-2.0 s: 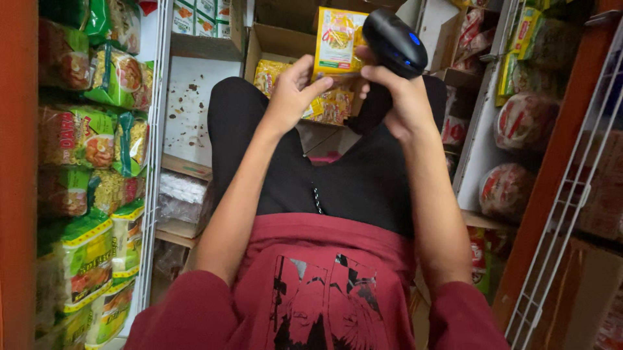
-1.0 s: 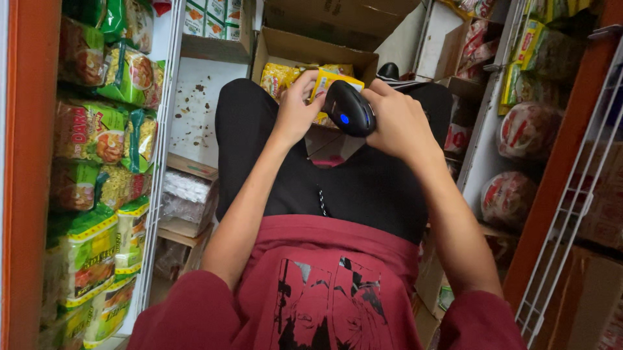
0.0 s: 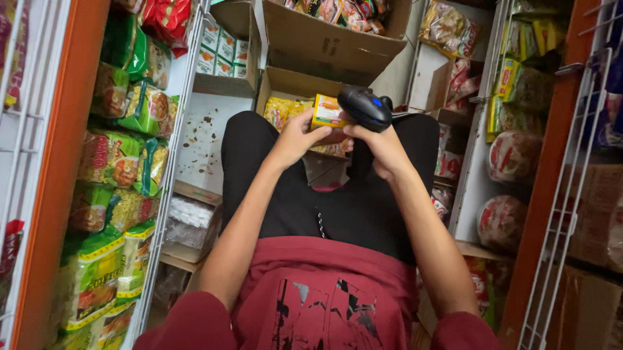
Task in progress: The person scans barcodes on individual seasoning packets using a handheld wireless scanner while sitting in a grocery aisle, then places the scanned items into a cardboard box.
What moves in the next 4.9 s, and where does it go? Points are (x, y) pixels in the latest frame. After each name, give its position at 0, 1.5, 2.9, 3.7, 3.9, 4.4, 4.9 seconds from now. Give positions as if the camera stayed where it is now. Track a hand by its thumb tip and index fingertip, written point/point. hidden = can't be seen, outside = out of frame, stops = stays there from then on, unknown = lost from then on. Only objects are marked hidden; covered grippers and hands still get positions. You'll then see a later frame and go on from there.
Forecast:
black handheld barcode scanner: (365, 110) (356, 119) (348, 141) (360, 113) (361, 106) (350, 131) (347, 135)
strip of yellow seasoning packets: (329, 112) (333, 94) (324, 118) (323, 109) (323, 124) (324, 116) (326, 117)
left hand: (329, 130)/(331, 112) (331, 116)/(332, 89) (320, 124)/(319, 113) (324, 128)/(322, 105) (323, 122)/(320, 111) (320, 124)/(320, 107) (321, 128)/(321, 109)
right hand: (347, 131)/(347, 114) (367, 139)/(361, 109) (371, 162)/(359, 129) (344, 135)/(340, 119) (347, 128)/(347, 110) (367, 153)/(362, 125) (365, 153)/(354, 127)

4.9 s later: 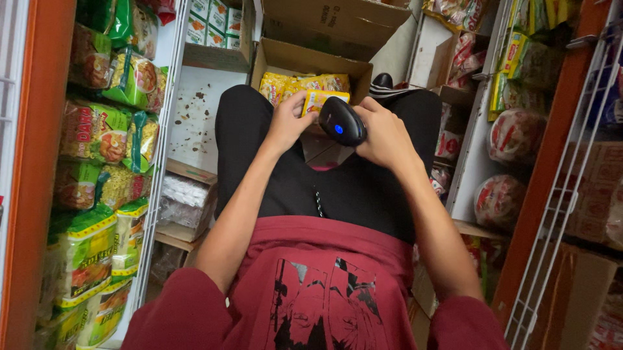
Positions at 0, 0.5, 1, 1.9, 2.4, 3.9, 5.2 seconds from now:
black handheld barcode scanner: (343, 122) (339, 125) (346, 102) (330, 115) (337, 112) (397, 79) (376, 100)
strip of yellow seasoning packets: (320, 103) (319, 101) (318, 94) (313, 95) (316, 84) (337, 74) (339, 59)
left hand: (316, 115)/(315, 95) (314, 115)/(312, 96) (310, 116)/(314, 85) (308, 105)/(304, 88) (317, 95)/(312, 74) (336, 63)/(335, 53) (342, 67)/(336, 41)
right hand: (361, 141)/(350, 115) (360, 147)/(347, 115) (341, 127)/(339, 118) (349, 136)/(340, 107) (355, 132)/(346, 100) (367, 95)/(390, 76) (384, 120)/(382, 91)

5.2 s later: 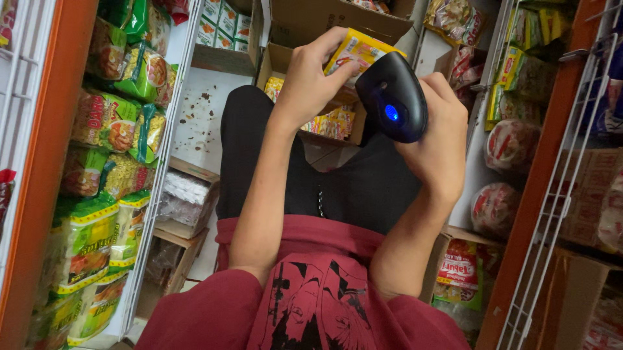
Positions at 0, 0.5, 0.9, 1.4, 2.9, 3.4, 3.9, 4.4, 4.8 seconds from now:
black handheld barcode scanner: (392, 97) (397, 94) (427, 77) (424, 79) (426, 85) (388, 99) (382, 104) stops
strip of yellow seasoning packets: (357, 56) (368, 48) (374, 76) (365, 87) (367, 82) (356, 66) (353, 65) stops
left hand: (360, 64)/(356, 38) (354, 55)/(365, 32) (367, 97)/(354, 107) (428, 300)/(422, 298) (360, 71)/(366, 64) (345, 71)/(346, 49) (344, 73)/(346, 49) (343, 70)/(343, 43) (341, 71)/(343, 51)
right hand: (398, 118)/(399, 88) (368, 122)/(380, 86) (393, 99)/(407, 69) (387, 100)/(399, 70) (397, 95)/(406, 63) (395, 121)/(397, 99) (389, 123)/(395, 102) stops

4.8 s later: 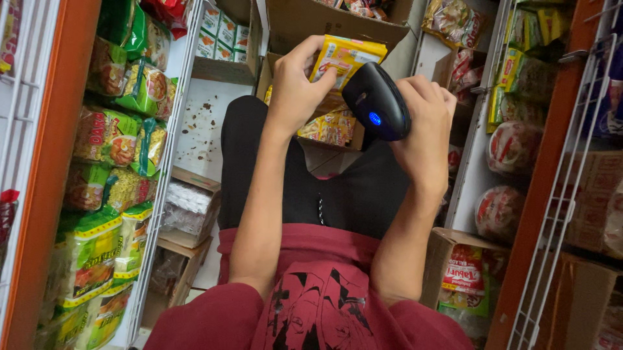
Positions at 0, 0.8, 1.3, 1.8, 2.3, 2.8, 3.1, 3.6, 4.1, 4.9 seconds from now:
black handheld barcode scanner: (376, 102) (413, 80) (420, 85) (394, 105) (387, 109) (382, 110) (384, 114) (386, 113) (387, 111) (390, 100)
strip of yellow seasoning packets: (345, 61) (352, 87) (355, 81) (351, 76) (352, 74) (350, 75) (348, 78) (351, 73) (351, 73) (363, 59)
left hand: (336, 67)/(337, 46) (351, 77)/(356, 70) (347, 68)/(347, 56) (346, 67)/(344, 49) (344, 79)/(347, 50) (347, 78)/(348, 48) (340, 83)/(344, 56) (344, 80)/(348, 53) (346, 79)/(349, 50) (350, 70)/(351, 32)
right hand: (384, 113)/(391, 93) (373, 99)/(383, 68) (385, 91)/(392, 68) (401, 131)/(405, 107) (391, 130)/(395, 107) (389, 132)/(390, 106) (389, 136)/(393, 112) (390, 135)/(394, 110) (392, 137)/(396, 109) (366, 128)/(375, 99)

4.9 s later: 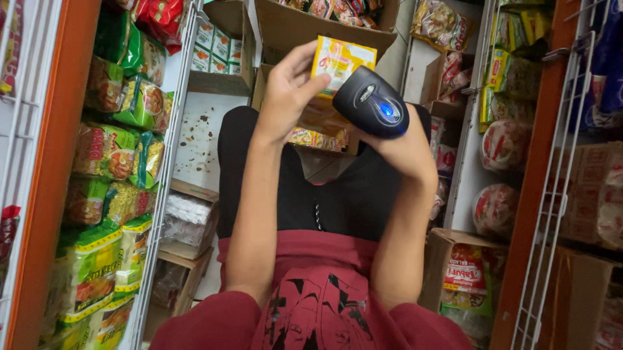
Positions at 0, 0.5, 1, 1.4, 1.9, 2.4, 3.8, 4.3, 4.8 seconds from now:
black handheld barcode scanner: (371, 103) (387, 88) (366, 115) (368, 108) (377, 96) (380, 93) (364, 115) (371, 91) (394, 87)
strip of yellow seasoning packets: (341, 66) (335, 97) (328, 91) (327, 90) (331, 91) (332, 109) (324, 95) (328, 99) (332, 111)
left hand: (329, 78)/(327, 42) (336, 83)/(339, 77) (327, 89)/(330, 70) (331, 84)/(330, 69) (334, 95)/(341, 82) (337, 82)/(332, 88) (330, 97)/(331, 82) (336, 95)/(334, 79) (279, 55)/(297, 77)
right hand: (350, 132)/(357, 103) (358, 115)/(371, 88) (375, 138)/(375, 110) (373, 134)/(375, 99) (354, 121)/(363, 98) (355, 117)/(366, 96) (368, 138)/(372, 114) (345, 116)/(355, 94) (360, 111)/(370, 91)

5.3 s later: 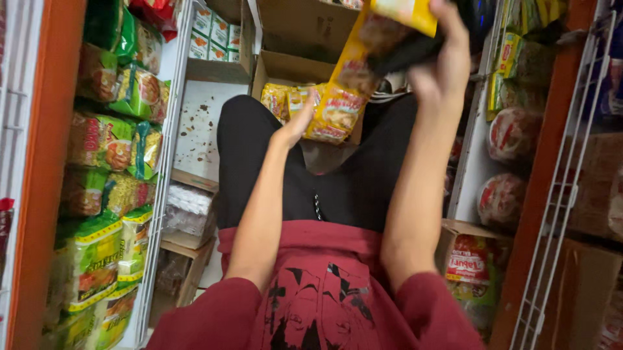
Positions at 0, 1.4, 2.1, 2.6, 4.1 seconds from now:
black handheld barcode scanner: (453, 29) (370, 102) (444, 37) (440, 30) (432, 40)
strip of yellow seasoning packets: (358, 63) (324, 58) (353, 68) (350, 47) (343, 75)
left hand: (312, 94)/(320, 92) outside (319, 19)/(340, 14) (339, 3)/outside (343, 31)/(338, 4)
right hand: (440, 13)/(436, 7) (354, 125)/(348, 98) (416, 63)/(405, 25) (422, 23)/(425, 17) (411, 63)/(398, 21)

